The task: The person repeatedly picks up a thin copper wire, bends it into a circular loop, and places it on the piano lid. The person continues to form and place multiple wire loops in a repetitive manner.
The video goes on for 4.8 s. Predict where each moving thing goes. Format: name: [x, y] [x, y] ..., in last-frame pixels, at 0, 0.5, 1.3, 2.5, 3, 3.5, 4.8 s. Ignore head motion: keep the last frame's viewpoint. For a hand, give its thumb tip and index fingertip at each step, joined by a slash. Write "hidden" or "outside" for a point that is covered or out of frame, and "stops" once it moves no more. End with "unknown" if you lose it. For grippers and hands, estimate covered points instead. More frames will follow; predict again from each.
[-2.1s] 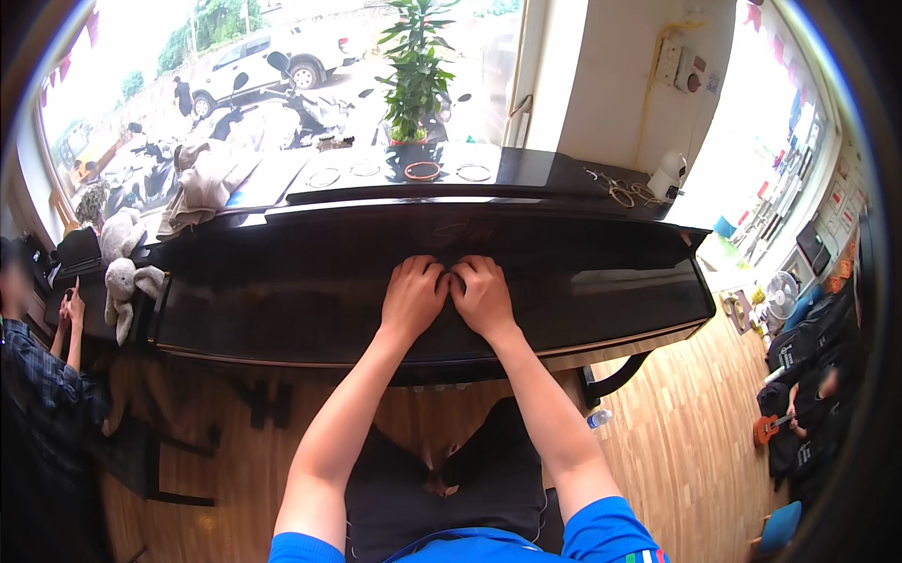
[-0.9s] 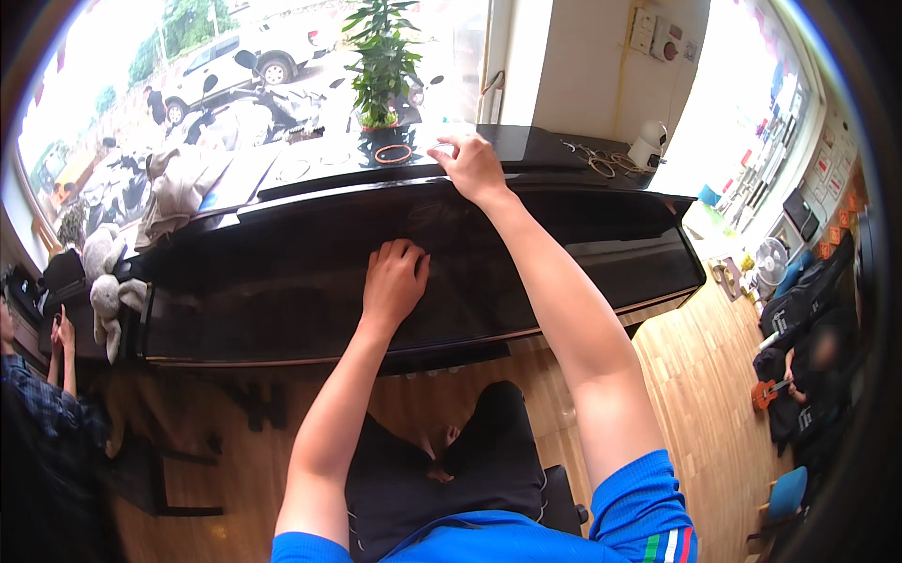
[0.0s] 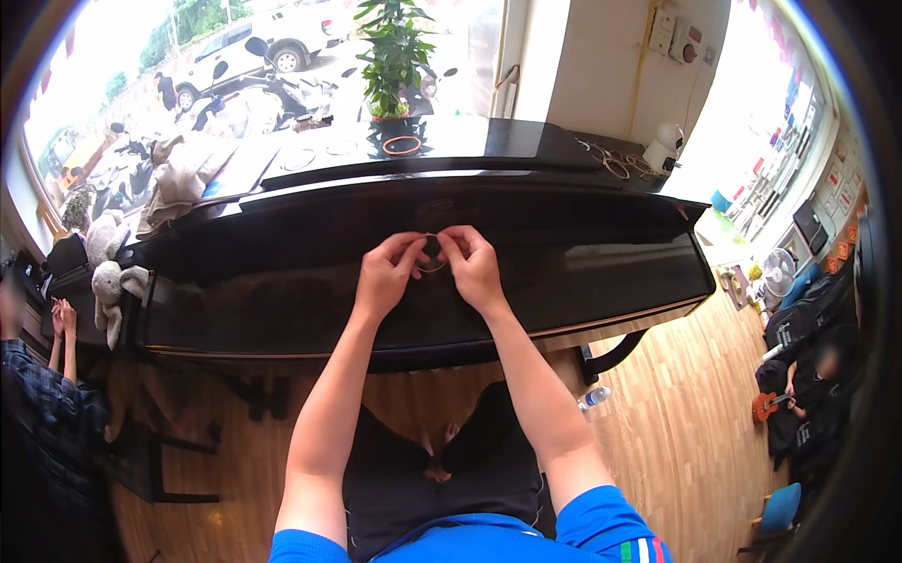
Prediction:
left hand: [420, 243]/[424, 238] [420, 241]/[426, 229] [418, 242]/[421, 233] [420, 244]/[418, 234] [410, 241]/[410, 226] [422, 244]/[420, 231] [423, 247]/[424, 240]

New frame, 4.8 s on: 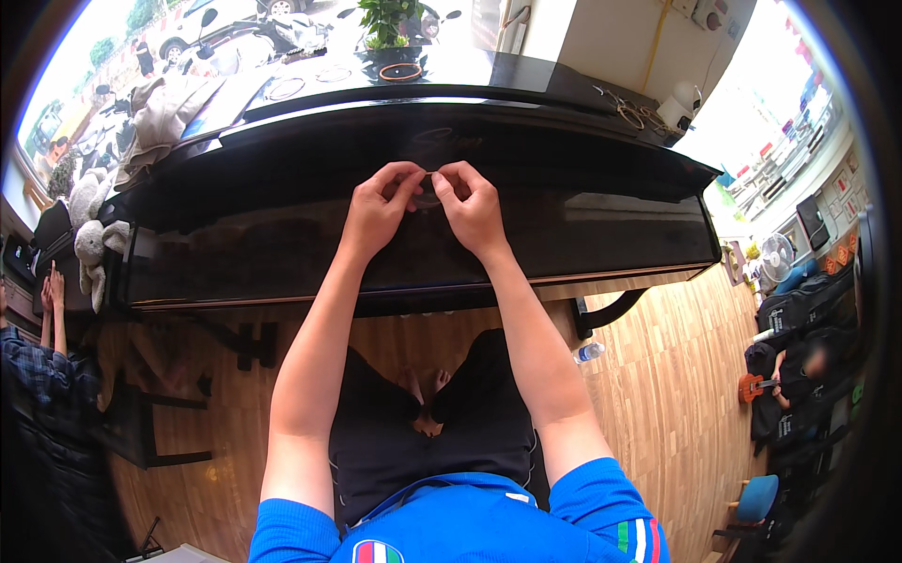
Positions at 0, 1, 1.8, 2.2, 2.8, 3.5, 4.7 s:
thin copper wire: [427, 187] [426, 177] [435, 188] [443, 181] [443, 191] [434, 194] [403, 166]
left hand: [419, 179]/[420, 172] [406, 167]/[391, 152] [415, 181]/[414, 164] [403, 171]/[389, 159] [424, 186]/[429, 179] [416, 176]/[424, 165] [382, 157]/[387, 148]
right hand: [438, 176]/[439, 181] [465, 157]/[438, 166] [443, 175]/[447, 166] [459, 161]/[471, 152] [445, 170]/[447, 174] [442, 171]/[446, 176] [458, 164]/[457, 165]

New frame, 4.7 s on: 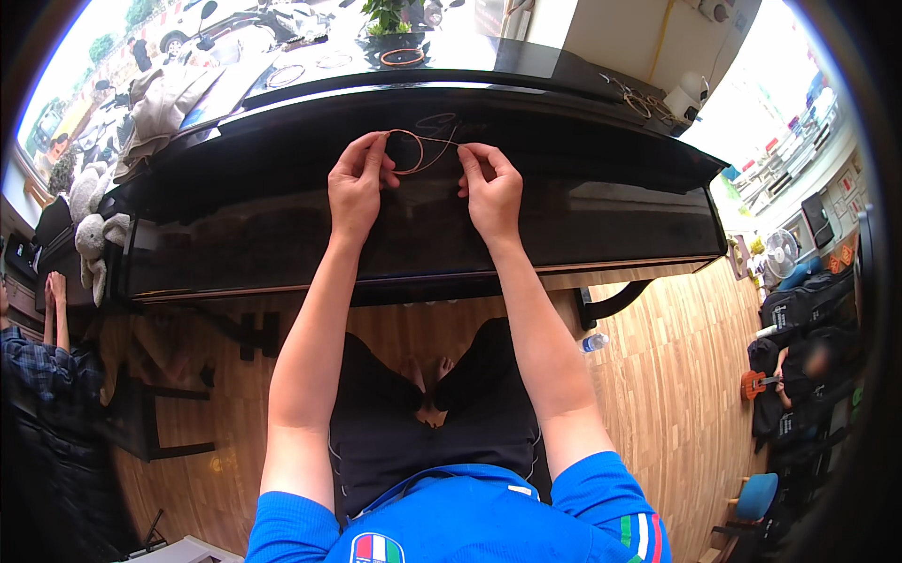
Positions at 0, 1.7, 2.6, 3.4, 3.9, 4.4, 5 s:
thin copper wire: [404, 152] [427, 171] [411, 171] [425, 175] [429, 180] [417, 163] [433, 213]
left hand: [383, 143]/[389, 134] [408, 158]/[411, 152] [395, 147]/[403, 141] [417, 165]/[421, 153] [423, 170]/[423, 159] [406, 151]/[411, 144] [424, 174]/[426, 148]
right hand: [461, 150]/[460, 151] [450, 155]/[440, 159] [447, 160]/[443, 155] [446, 160]/[441, 156] [457, 154]/[453, 154] [460, 155]/[452, 146] [437, 165]/[440, 164]

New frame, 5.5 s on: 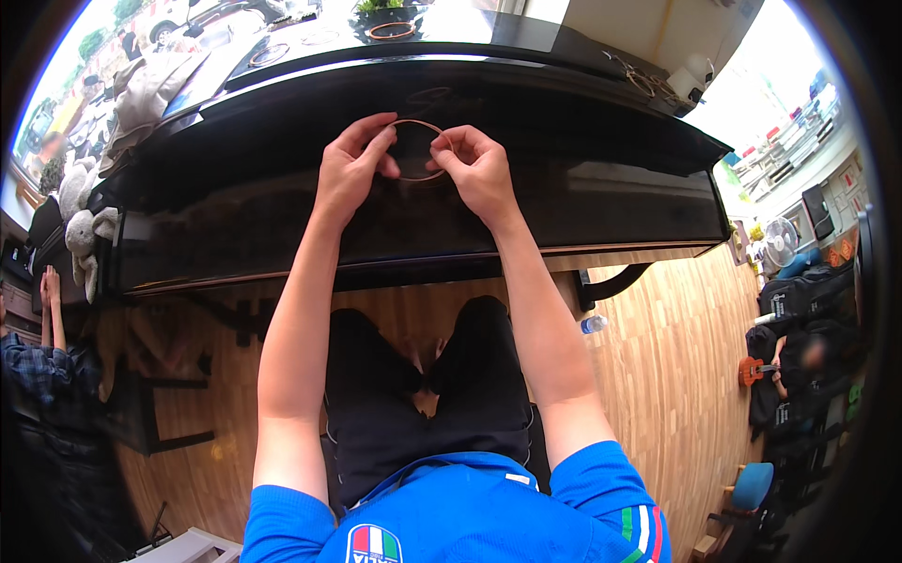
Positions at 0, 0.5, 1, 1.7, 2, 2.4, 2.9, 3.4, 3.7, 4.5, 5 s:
thin copper wire: [413, 151] [426, 162] [436, 155] [428, 147] [453, 139] [426, 194] [294, 220] [137, 99] [144, 110] [195, 115] [205, 127]
left hand: [390, 130]/[398, 118] [385, 134]/[407, 123] [369, 127]/[413, 141] [316, 109]/[371, 109] [355, 150]/[368, 163] [251, 227]/[259, 239] [94, 247]/[107, 238] [62, 271]/[67, 250] [72, 267]/[80, 250] [193, 143]/[204, 141] [231, 157]/[237, 162]
right hand: [436, 148]/[433, 143] [456, 128]/[450, 129] [493, 113]/[459, 148] [490, 117]/[477, 127] [529, 140]/[520, 151] [563, 182]/[562, 202] [560, 234]/[557, 234] outside outside [402, 21]/outside [495, 140]/[500, 124]

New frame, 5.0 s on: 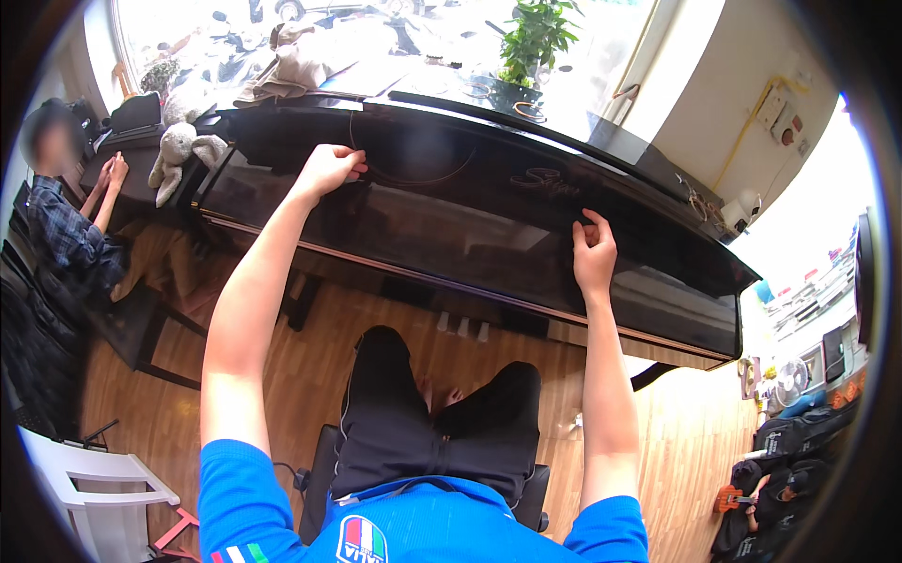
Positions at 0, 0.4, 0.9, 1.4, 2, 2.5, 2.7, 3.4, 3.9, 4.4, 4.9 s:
thicker copper wire coil: [530, 111] [530, 111] [530, 111] [530, 111] [535, 109] [529, 217] [521, 216] [517, 207] [514, 215] [515, 223] [517, 224]
left hand: [363, 152]/[363, 158] [370, 146]/[362, 153] [374, 145]/[357, 149] [496, 114]/[487, 109] [538, 117]/[535, 119] [520, 211]/[519, 208] [516, 204]/[517, 203] [511, 194]/[518, 188] [508, 202]/[513, 192] [511, 206]/[516, 207] [518, 219]/[518, 213]
right hand: [577, 223]/[583, 212] [578, 226]/[584, 215] [579, 225]/[584, 216] [579, 227]/[583, 220] [580, 227]/[580, 224] [552, 211]/[550, 209] [537, 205]/[529, 203] [528, 212]/[528, 207] [528, 213]/[523, 207] [529, 209]/[519, 222] [528, 208]/[520, 227]

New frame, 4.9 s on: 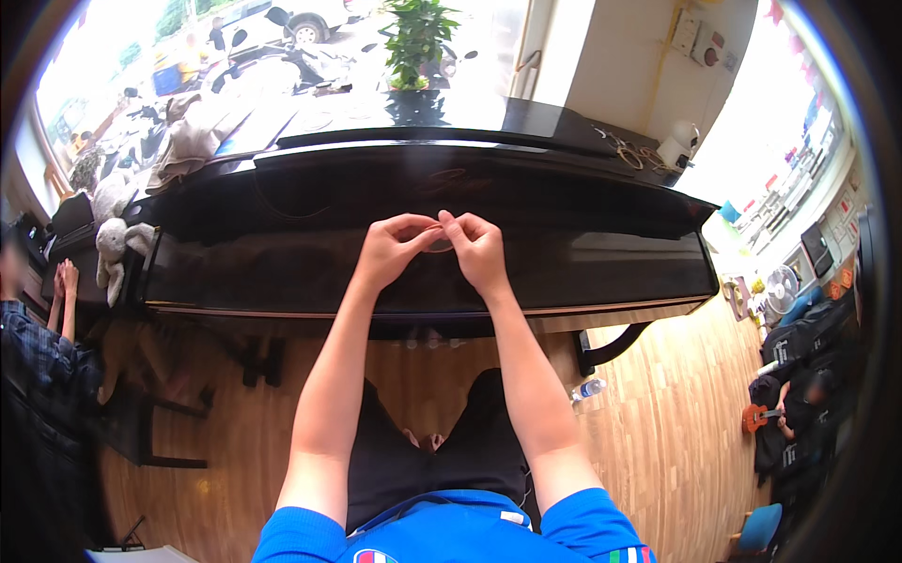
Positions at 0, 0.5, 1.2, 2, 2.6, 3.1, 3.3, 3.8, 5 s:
thicker copper wire coil: [437, 236] [436, 238] [425, 241] [429, 234] [429, 234] [424, 240] [429, 242] [425, 230] [424, 217]
left hand: [436, 231]/[437, 225] [431, 228]/[434, 215] [428, 218]/[430, 217] [424, 214]/[428, 218] [428, 219]/[434, 223] [424, 217]/[430, 215] [427, 221]/[429, 211] [414, 210]/[420, 226] [404, 204]/[416, 198]
right hand: [444, 217]/[443, 238] [443, 219]/[443, 225] [437, 227]/[437, 226] [438, 227]/[437, 220] [448, 221]/[442, 218] [442, 223]/[445, 218] [440, 226]/[438, 224] [462, 210]/[453, 210] [444, 223]/[454, 199]

